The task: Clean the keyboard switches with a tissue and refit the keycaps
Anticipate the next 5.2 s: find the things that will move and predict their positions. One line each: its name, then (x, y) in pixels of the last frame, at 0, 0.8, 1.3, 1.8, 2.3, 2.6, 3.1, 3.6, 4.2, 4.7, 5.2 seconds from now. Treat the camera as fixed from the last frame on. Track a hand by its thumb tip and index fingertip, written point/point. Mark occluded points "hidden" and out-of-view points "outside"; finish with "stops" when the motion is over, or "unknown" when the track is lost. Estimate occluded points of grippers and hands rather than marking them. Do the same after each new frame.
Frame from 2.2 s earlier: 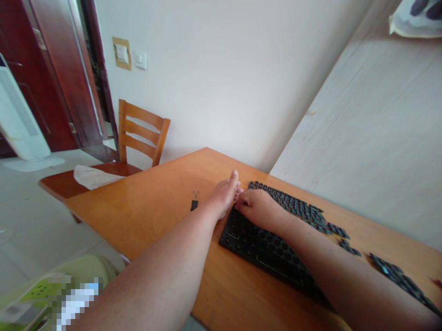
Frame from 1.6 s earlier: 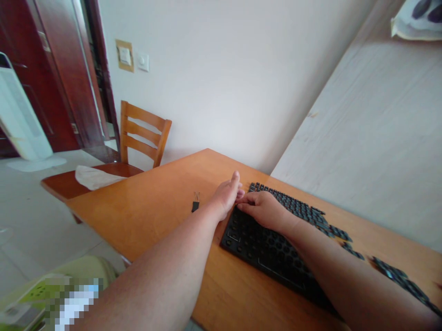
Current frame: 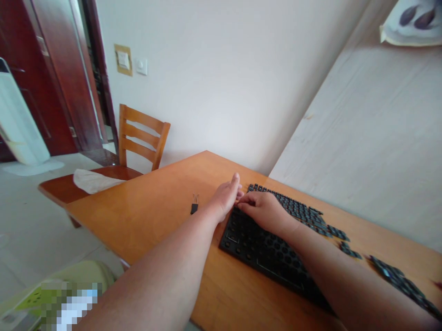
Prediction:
small black keycap: (236, 205) (259, 192) (259, 193) (256, 193) (238, 206) (236, 208) stops
left hand: (239, 175)/(244, 189) (260, 190)/(258, 192) (259, 193)/(258, 193) (257, 187)/(253, 196) (238, 176)/(239, 188) (236, 176)/(238, 190) stops
right hand: (241, 204)/(240, 209) (260, 197)/(261, 192) (259, 197)/(257, 197) (259, 199)/(254, 201) (244, 206)/(243, 211) (242, 208)/(240, 212) (241, 209)/(240, 213) (240, 209)/(241, 213) (248, 210)/(240, 212) (249, 220)/(238, 215) (252, 219)/(241, 215)

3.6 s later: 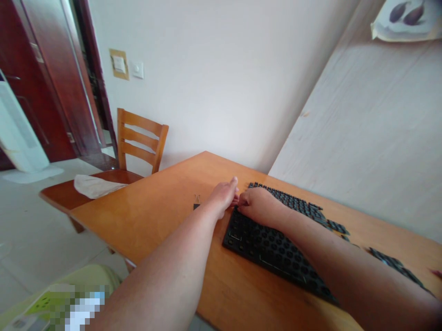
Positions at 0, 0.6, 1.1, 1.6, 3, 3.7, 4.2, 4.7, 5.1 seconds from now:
right hand: (241, 207)/(242, 211) (248, 209)/(242, 210) (250, 218)/(240, 214) (253, 217)/(242, 213) (273, 205)/(270, 209) (264, 181)/(262, 182) (257, 180)/(258, 177) stops

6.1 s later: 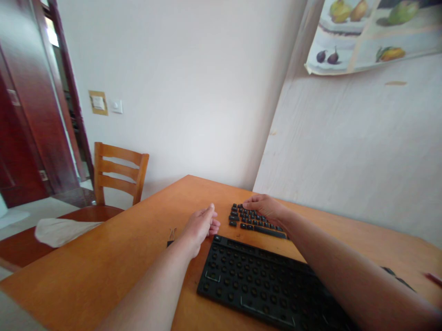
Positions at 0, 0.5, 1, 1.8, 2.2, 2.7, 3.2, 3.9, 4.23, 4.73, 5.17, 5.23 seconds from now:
small black keycap: (242, 206) (237, 232) (234, 240) (233, 242) stops
right hand: (244, 206)/(242, 209) (240, 232)/(241, 233) (238, 241)/(237, 244) (235, 242)/(236, 245) (236, 242)/(235, 245) (236, 243)/(236, 247) (236, 243)/(236, 247) (238, 240)/(234, 246) (240, 246)/(236, 257) (240, 245)/(235, 255) (238, 248)/(239, 261) (238, 248)/(239, 261)

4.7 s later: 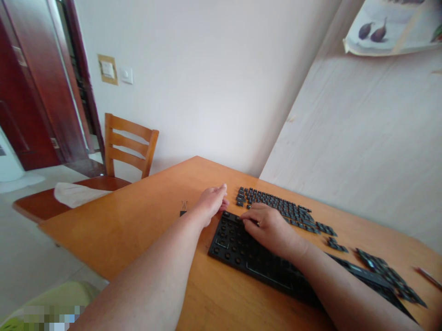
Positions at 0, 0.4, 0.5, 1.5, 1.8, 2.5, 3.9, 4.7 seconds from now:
small black keycap: hidden hidden hidden hidden hidden (250, 188) (251, 185) (250, 215)
right hand: (247, 220)/(242, 229) (245, 223)/(245, 234) (245, 223)/(244, 234) (265, 196)/(258, 200) unknown

